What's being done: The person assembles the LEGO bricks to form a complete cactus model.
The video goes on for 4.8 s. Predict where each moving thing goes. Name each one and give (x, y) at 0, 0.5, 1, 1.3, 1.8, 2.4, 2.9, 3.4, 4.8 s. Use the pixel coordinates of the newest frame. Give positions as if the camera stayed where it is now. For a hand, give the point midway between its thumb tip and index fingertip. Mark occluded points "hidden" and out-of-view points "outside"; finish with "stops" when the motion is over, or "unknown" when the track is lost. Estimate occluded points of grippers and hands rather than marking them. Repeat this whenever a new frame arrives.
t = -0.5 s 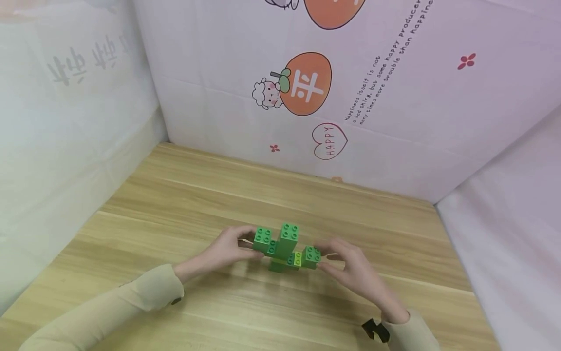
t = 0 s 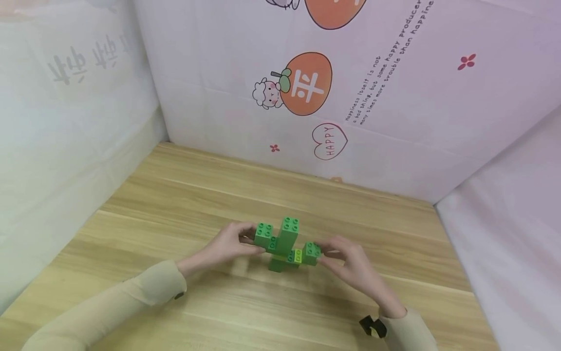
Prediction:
green LEGO cactus model: (285, 246) (285, 242) (284, 238) (284, 237) (284, 237) (283, 234) (284, 231) (282, 228) (281, 226)
left hand: (273, 244) (275, 237) (274, 233) (273, 232) (273, 231) (273, 229) (273, 223) stops
right hand: (324, 253) (324, 246) (323, 238) (322, 237) (322, 235) (323, 233) (322, 226) (319, 223) (315, 225)

